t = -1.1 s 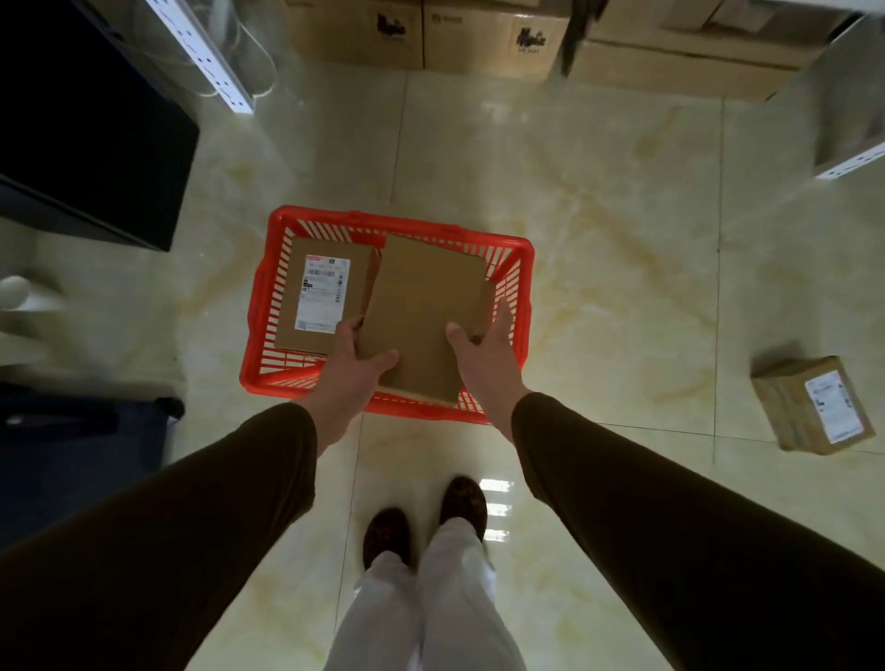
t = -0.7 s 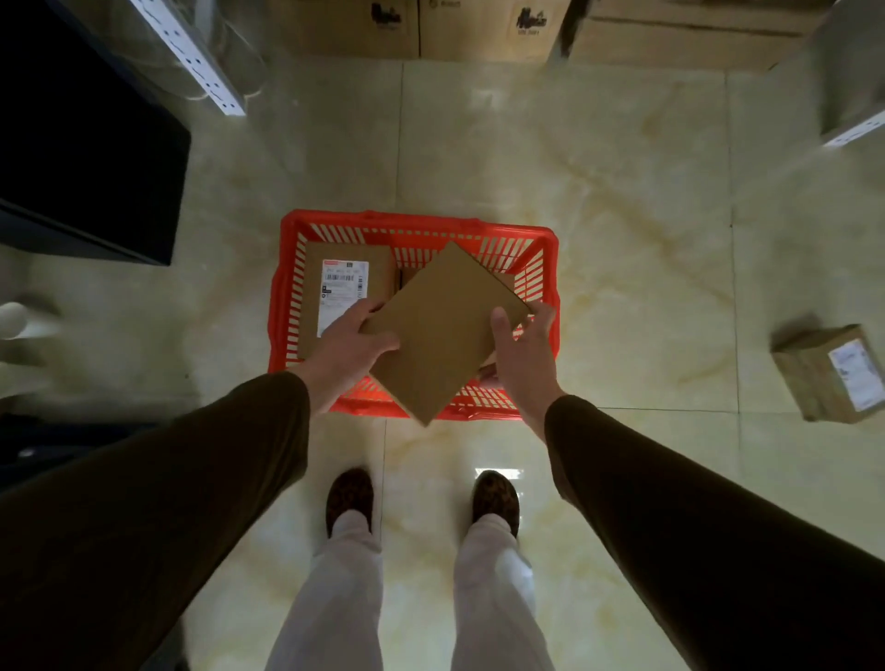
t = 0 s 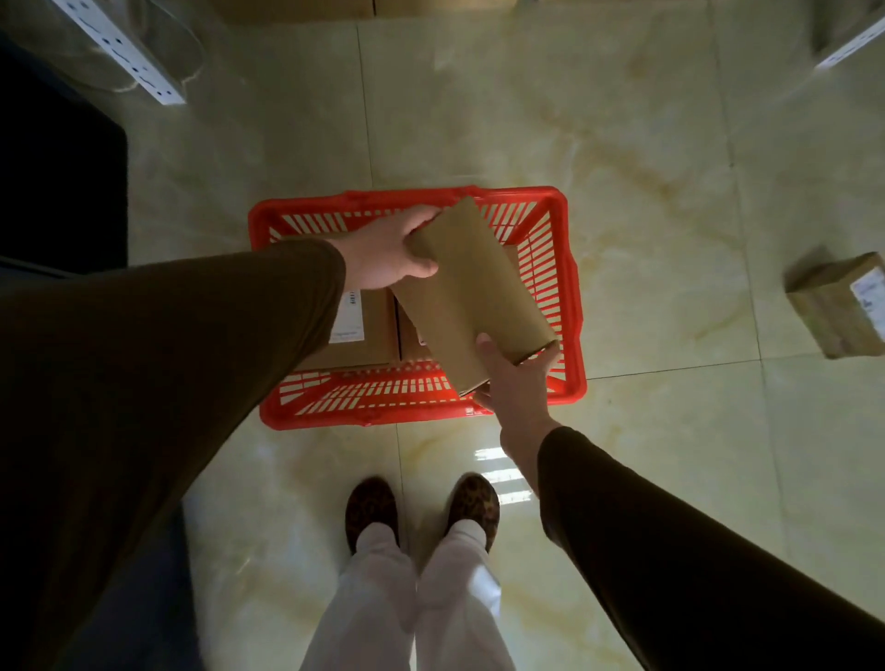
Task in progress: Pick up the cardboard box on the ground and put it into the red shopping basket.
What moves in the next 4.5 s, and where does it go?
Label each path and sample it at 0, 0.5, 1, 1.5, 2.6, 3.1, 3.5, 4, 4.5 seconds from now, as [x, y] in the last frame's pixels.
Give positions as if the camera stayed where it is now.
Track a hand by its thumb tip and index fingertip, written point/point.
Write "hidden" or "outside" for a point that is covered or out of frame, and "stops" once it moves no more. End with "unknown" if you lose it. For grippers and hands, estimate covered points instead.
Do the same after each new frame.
plain brown cardboard box: [472, 295] [433, 300] stops
small taped cardboard box with white label: [846, 304] [846, 304] [846, 304] [846, 304] [846, 304] [846, 304] [846, 304] [841, 305] outside
left hand: [441, 268]/[447, 220] [419, 273]/[429, 216] [401, 288]/[417, 222] [426, 320]/[432, 242] outside outside outside [870, 313]/[841, 301] outside
right hand: [481, 335]/[533, 331] [463, 339]/[474, 355] [458, 359]/[466, 366] [503, 352]/[507, 342] outside outside outside outside/[884, 292] outside

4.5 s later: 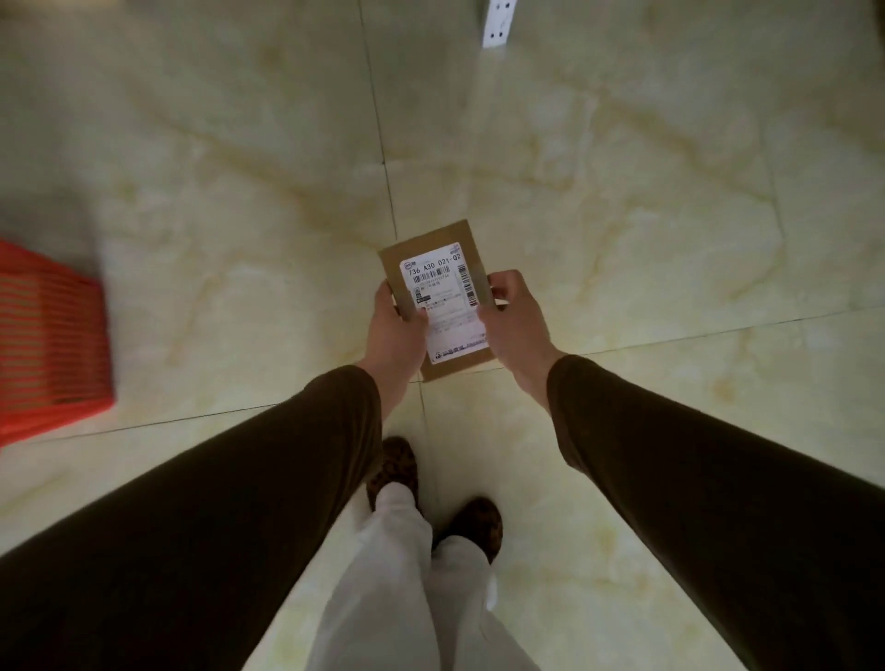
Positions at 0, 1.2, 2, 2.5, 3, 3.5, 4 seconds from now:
small taped cardboard box with white label: [441, 299] outside outside outside outside outside outside
left hand: [418, 312]/[399, 280] outside outside outside outside outside outside
right hand: [484, 298]/[482, 283] outside outside outside outside outside outside

